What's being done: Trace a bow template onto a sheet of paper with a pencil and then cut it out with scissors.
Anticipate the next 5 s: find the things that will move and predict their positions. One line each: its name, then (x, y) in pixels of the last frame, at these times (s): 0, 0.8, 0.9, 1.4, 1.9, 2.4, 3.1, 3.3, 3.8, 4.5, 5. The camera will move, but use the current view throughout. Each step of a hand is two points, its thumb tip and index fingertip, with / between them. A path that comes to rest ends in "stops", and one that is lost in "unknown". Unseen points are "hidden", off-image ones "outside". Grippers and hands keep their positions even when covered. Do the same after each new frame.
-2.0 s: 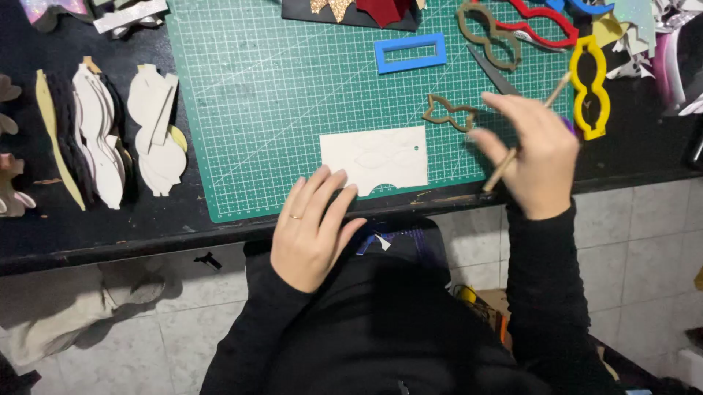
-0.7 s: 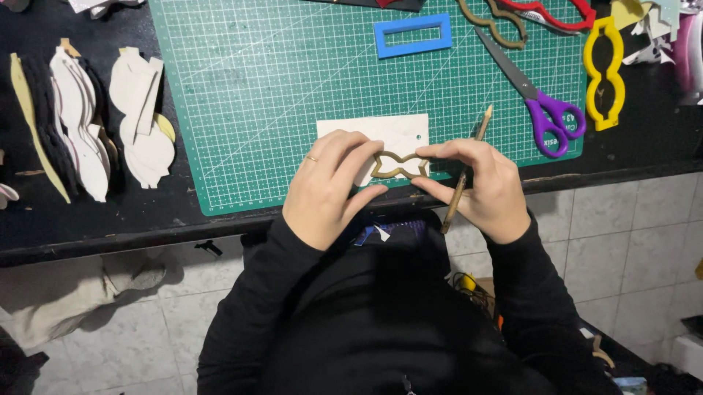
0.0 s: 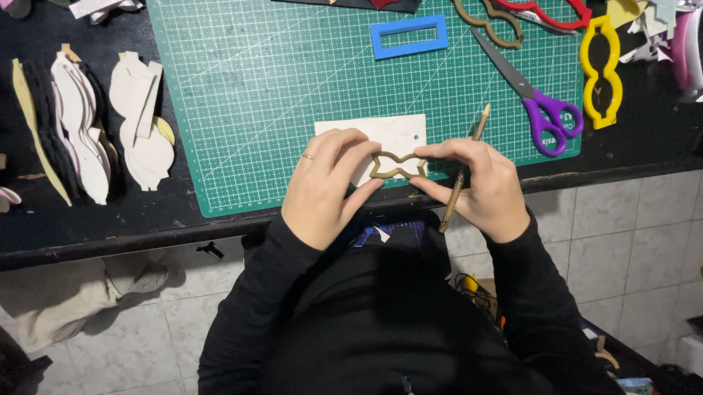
pencil: (465, 169) (468, 169) (485, 172) (476, 162) (462, 170) (456, 198) (482, 175) (475, 173) (459, 171) (453, 135) (468, 133)
left hand: (380, 182)/(374, 144) (383, 177)/(382, 150) stops
right hand: (413, 180)/(442, 146) (419, 186)/(446, 150) (452, 177)/(458, 154) (427, 163)/(453, 150) (413, 164)/(440, 158) (408, 175)/(432, 174) (436, 159)/(459, 159) (424, 164)/(453, 159) (411, 164)/(434, 158) (410, 159)/(426, 143) (425, 157)/(442, 146)

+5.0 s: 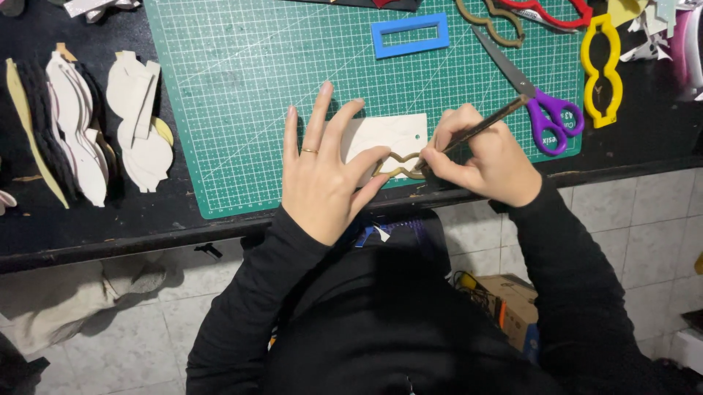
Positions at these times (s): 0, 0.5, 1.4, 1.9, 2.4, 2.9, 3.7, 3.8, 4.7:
small olive bow template: (400, 165) (401, 164) (402, 163) (289, 144) (362, 172) stops
pencil: (470, 132) (456, 157) (465, 128) (614, 174) (482, 197) (430, 185) stops
left hand: (388, 178)/(383, 155) (389, 177)/(383, 155) (388, 176)/(383, 155) (280, 174)/(259, 151) (350, 188)/(334, 161) (350, 192)/(338, 165) (337, 202)/(310, 156) (344, 200)/(321, 156) (345, 191)/(334, 161)
right hand: (427, 156)/(444, 144) (423, 170)/(437, 162) (431, 146)/(446, 136) (574, 158)/(600, 160) (449, 168)/(447, 156) (389, 189)/(396, 156) stops

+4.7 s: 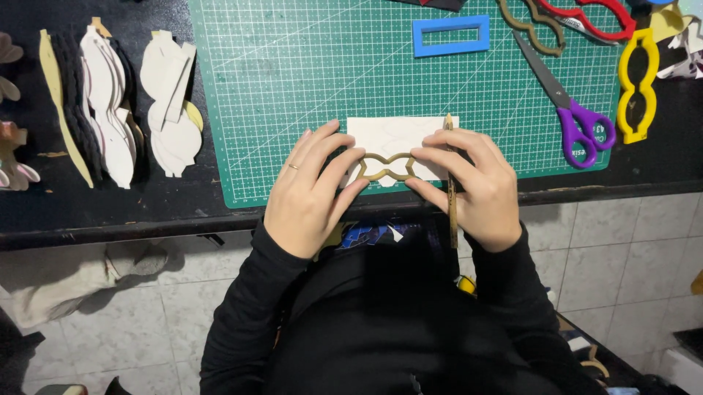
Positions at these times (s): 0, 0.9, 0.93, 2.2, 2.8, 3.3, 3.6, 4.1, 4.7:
pencil: (451, 181) (454, 181) (454, 181) (451, 181) (451, 180) (451, 178) (452, 179) (508, 182) (451, 163)
left hand: (366, 181)/(358, 148) (367, 180)/(360, 150) (367, 180)/(360, 149) (364, 196)/(355, 145) (371, 174)/(366, 149) stops
right hand: (409, 179)/(418, 150) (414, 179)/(418, 148) (414, 179)/(418, 148) (411, 178)/(418, 149) (411, 178)/(418, 149) (412, 178)/(417, 148) (410, 178)/(417, 148) (474, 162)/(461, 151) (395, 159)/(422, 150)

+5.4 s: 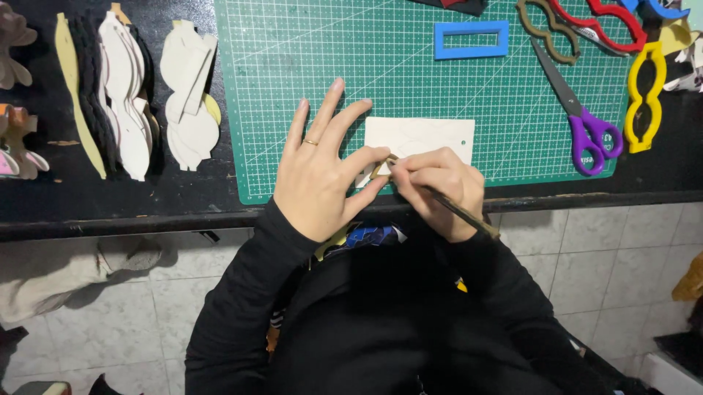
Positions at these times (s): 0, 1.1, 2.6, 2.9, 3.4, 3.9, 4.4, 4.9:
small olive bow template: (390, 167) (402, 167) (401, 163) (395, 161) (393, 162) (402, 160) (387, 236) (508, 126)
pencil: (445, 201) (485, 171) (477, 152) (458, 154) (455, 152) (522, 151) (452, 260) (563, 172)
left hand: (383, 179)/(380, 157) (390, 177)/(381, 158) (387, 176)/(381, 154) (385, 176)/(380, 154) (384, 175)/(379, 153) (387, 174)/(379, 154) (374, 262)/(366, 225) (423, 215)/(407, 150)
right hand: (391, 169)/(415, 173) (432, 148)/(456, 155) (417, 148)/(441, 149) (398, 153)/(421, 152) (395, 149)/(418, 148) (447, 136)/(473, 137) (405, 256)/(413, 220) (513, 154)/(544, 128)

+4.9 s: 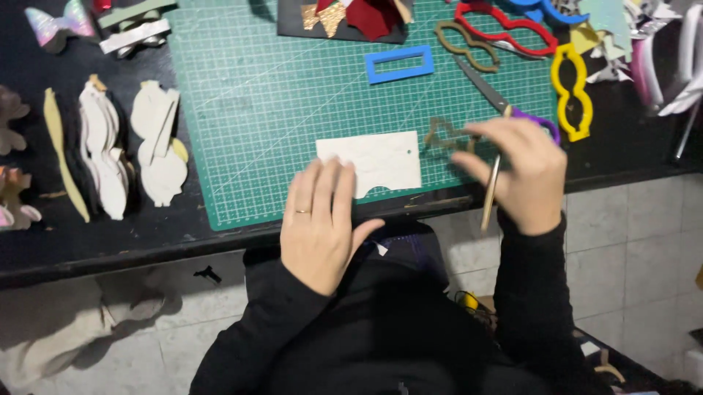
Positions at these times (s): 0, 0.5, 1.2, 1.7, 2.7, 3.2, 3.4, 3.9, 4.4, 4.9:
white paper sheet: (370, 163) (384, 148) (389, 157) (389, 157) (389, 157) (381, 155) (372, 167) (368, 183) stops
small olive bow template: (451, 137) (499, 90) (491, 92) stops
pencil: (497, 167) (548, 121) (541, 33) (550, 16) (551, 10) (575, 9) (611, 28) (487, 142) (437, 138) (437, 142)
narrow blue rectangular template: hidden hidden hidden (534, 10) (537, 11) outside (566, 9) (416, 137) (373, 136) (373, 137)
left hand: (385, 224)/(353, 168) (364, 176)/(345, 122) (395, 382)/(438, 383) outside outside/(451, 376) (400, 232)/(409, 191) (381, 224)/(386, 198) (365, 236)/(353, 194) (367, 156)/(345, 113) (362, 151)/(351, 120)
right hand: (453, 159)/(471, 133) (522, 93)/(537, 73) (535, 19)/(546, 10) (534, 15)/(569, 7) (528, 13)/(557, 6) (541, 23)/(564, 4) (577, 42)/(594, 7) (433, 149)/(443, 119) (386, 155)/(396, 120) (387, 159)/(406, 111)

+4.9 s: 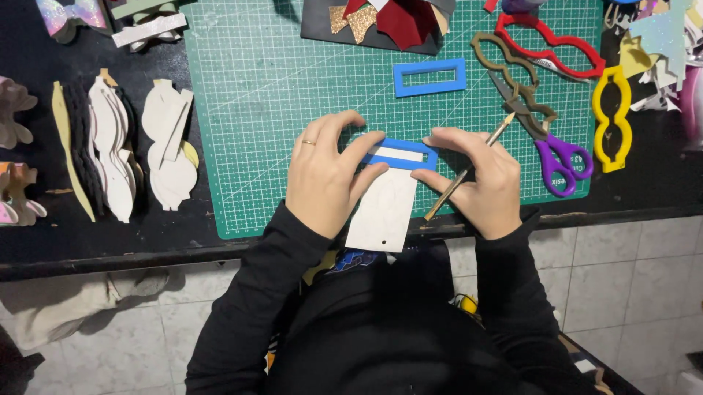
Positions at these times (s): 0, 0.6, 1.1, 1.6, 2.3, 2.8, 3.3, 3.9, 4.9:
pencil: (469, 166) (475, 172) (497, 172) (491, 177) (434, 169) (496, 166) (508, 174) (482, 177) (532, 187)
narrow blue rectangular template: (399, 154) (398, 156) (401, 157) (399, 157) (396, 154) (403, 157) (400, 158) (408, 170) (464, 157)
left hand: (385, 168)/(376, 135) (386, 169)/(383, 142) (389, 168)/(382, 147) (388, 171)/(382, 149) (386, 168)/(381, 147) (390, 169)/(384, 148) (390, 175)/(388, 147) (397, 188)/(396, 155) (374, 257)/(367, 206)
right hand: (411, 176)/(438, 129) (422, 179)/(437, 140) (453, 159)/(491, 156) (441, 159)/(473, 159) (392, 162)/(414, 155) (452, 154)/(478, 154) (474, 156)/(490, 149) (427, 190)/(441, 156) (479, 180)/(503, 161)

